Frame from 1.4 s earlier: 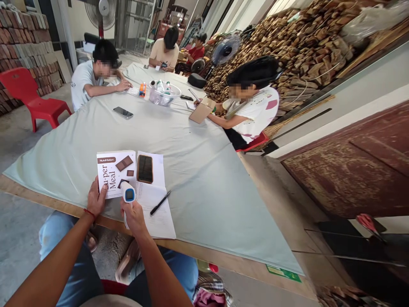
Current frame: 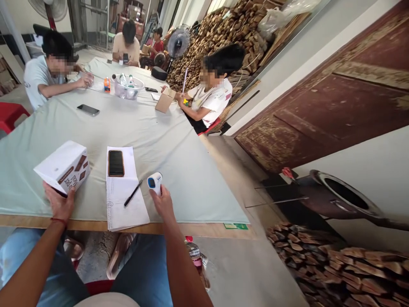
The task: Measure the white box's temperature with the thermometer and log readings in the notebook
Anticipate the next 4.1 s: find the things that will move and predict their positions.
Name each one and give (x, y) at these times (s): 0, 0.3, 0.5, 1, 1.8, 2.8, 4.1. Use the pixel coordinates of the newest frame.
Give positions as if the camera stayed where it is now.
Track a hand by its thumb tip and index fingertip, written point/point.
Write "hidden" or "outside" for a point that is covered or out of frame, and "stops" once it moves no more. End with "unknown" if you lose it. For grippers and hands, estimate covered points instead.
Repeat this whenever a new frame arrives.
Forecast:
white and blue infrared thermometer: (155, 184) (160, 186) (161, 193) stops
black pen: (133, 194) (133, 194) (132, 197) (141, 197) (129, 200) stops
right hand: (150, 189)/(153, 187) (158, 191)/(163, 183) (141, 190)/(135, 187) (135, 191)/(134, 190) (117, 199)/(117, 200) stops

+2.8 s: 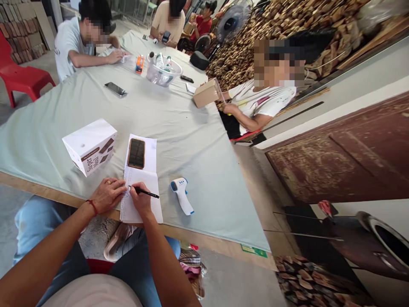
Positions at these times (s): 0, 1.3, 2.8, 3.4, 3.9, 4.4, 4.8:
white Su-per Meal box: (90, 146) (90, 146) (90, 146) (90, 146) (90, 146) (91, 145) (101, 154)
white and blue infrared thermometer: (181, 194) (181, 194) (181, 194) (181, 194) (181, 194) (179, 187) (166, 185)
left hand: (123, 194)/(127, 190) (123, 194)/(127, 190) (123, 194)/(127, 190) (123, 194)/(127, 190) (112, 184)/(111, 183) (98, 169)/(73, 156) (90, 170)/(79, 158)
right hand: (133, 187)/(132, 189) (133, 188)/(133, 189) (134, 188)/(133, 190) (135, 188)/(135, 189) (143, 185)/(140, 180) (174, 191)/(180, 183) (159, 190)/(157, 191)

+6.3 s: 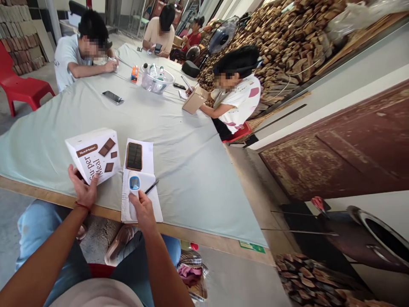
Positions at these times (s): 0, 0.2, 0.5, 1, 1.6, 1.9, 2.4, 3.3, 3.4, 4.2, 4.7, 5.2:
white Su-per Meal box: (94, 155) (83, 151) (89, 150) stops
white and blue infrared thermometer: (134, 187) (158, 188) (172, 188) (174, 191) stops
left hand: (97, 175)/(71, 164) (97, 173)/(68, 162) (99, 172)/(70, 160) (114, 188)/(121, 182) (118, 192)/(125, 191) stops
right hand: (130, 194)/(129, 195) (151, 195)/(148, 195) (165, 193)/(163, 192) (162, 189)/(159, 182) (148, 185)/(147, 185) (136, 188)/(138, 189) (134, 190)/(133, 191) stops

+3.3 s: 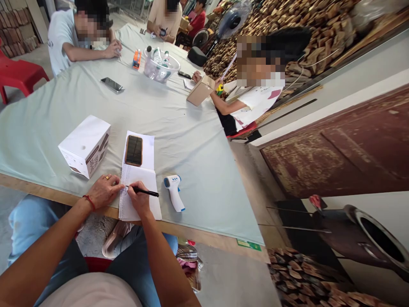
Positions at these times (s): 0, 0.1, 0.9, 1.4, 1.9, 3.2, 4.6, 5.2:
white Su-per Meal box: (85, 146) (85, 146) (85, 146) (85, 146) (85, 146) (79, 147) (99, 156) (82, 146)
white and blue infrared thermometer: (174, 191) (174, 191) (174, 191) (174, 191) (174, 191) (173, 180) (126, 186) (169, 184)
left hand: (116, 189)/(124, 187) (116, 189)/(124, 187) (116, 188)/(123, 187) (117, 189)/(123, 187) (116, 189)/(123, 187) (84, 168)/(64, 154) (97, 172)/(77, 155) (96, 170)/(65, 158)
right hand: (131, 187)/(130, 189) (131, 187)/(131, 189) (132, 187)/(131, 189) (132, 187)/(131, 189) (133, 187)/(133, 188) (164, 185)/(167, 182) (122, 190)/(121, 197) (162, 190)/(166, 186)

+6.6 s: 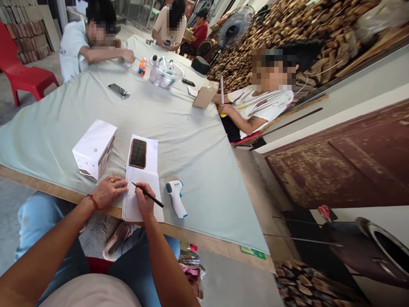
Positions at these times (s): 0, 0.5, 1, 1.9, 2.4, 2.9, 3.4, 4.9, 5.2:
white and blue infrared thermometer: (176, 196) (176, 196) (176, 196) (176, 196) (176, 196) (176, 196) (176, 196) (174, 188) (173, 185)
left hand: (120, 191)/(127, 191) (120, 191)/(128, 191) (120, 191)/(128, 191) (120, 191)/(128, 190) (121, 191)/(128, 190) (121, 191)/(128, 190) (120, 191)/(128, 191) (103, 168)/(72, 155) (100, 171)/(82, 157)
right hand: (137, 189)/(136, 188) (135, 189)/(135, 188) (133, 189)/(133, 190) (134, 189)/(133, 190) (134, 189)/(133, 190) (135, 189)/(135, 190) (135, 190)/(135, 191) (171, 191)/(178, 183) (169, 189)/(173, 188)

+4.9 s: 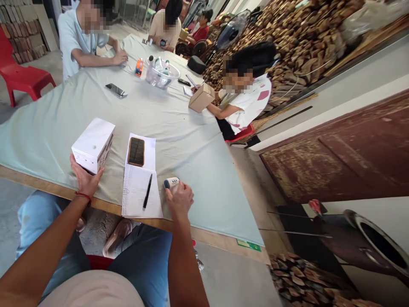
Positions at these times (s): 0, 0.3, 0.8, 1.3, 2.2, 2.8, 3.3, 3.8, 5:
white Su-per Meal box: (93, 146) (94, 150) (111, 158) (111, 158) (78, 144) (85, 144) stops
white and blue infrared thermometer: (173, 185) (171, 182) (122, 181) (125, 180) (149, 179) (177, 185) (178, 192) stops
black pen: (148, 192) (148, 192) (148, 192) (148, 192) (148, 192) (148, 192) (150, 189) (156, 187) (146, 191)
left hand: (102, 166)/(71, 154) (99, 169)/(81, 156) (101, 168)/(95, 155) (102, 167)/(94, 154) (94, 164)/(69, 154) (118, 193)/(125, 188) (124, 202)/(129, 191) stops
right hand: (169, 188)/(176, 180) (167, 187)/(171, 185) (117, 190)/(118, 193) (119, 188)/(119, 192) (139, 187)/(136, 183) (174, 192)/(178, 188) (149, 182)/(146, 175) (144, 181)/(137, 180) (133, 189)/(132, 190)

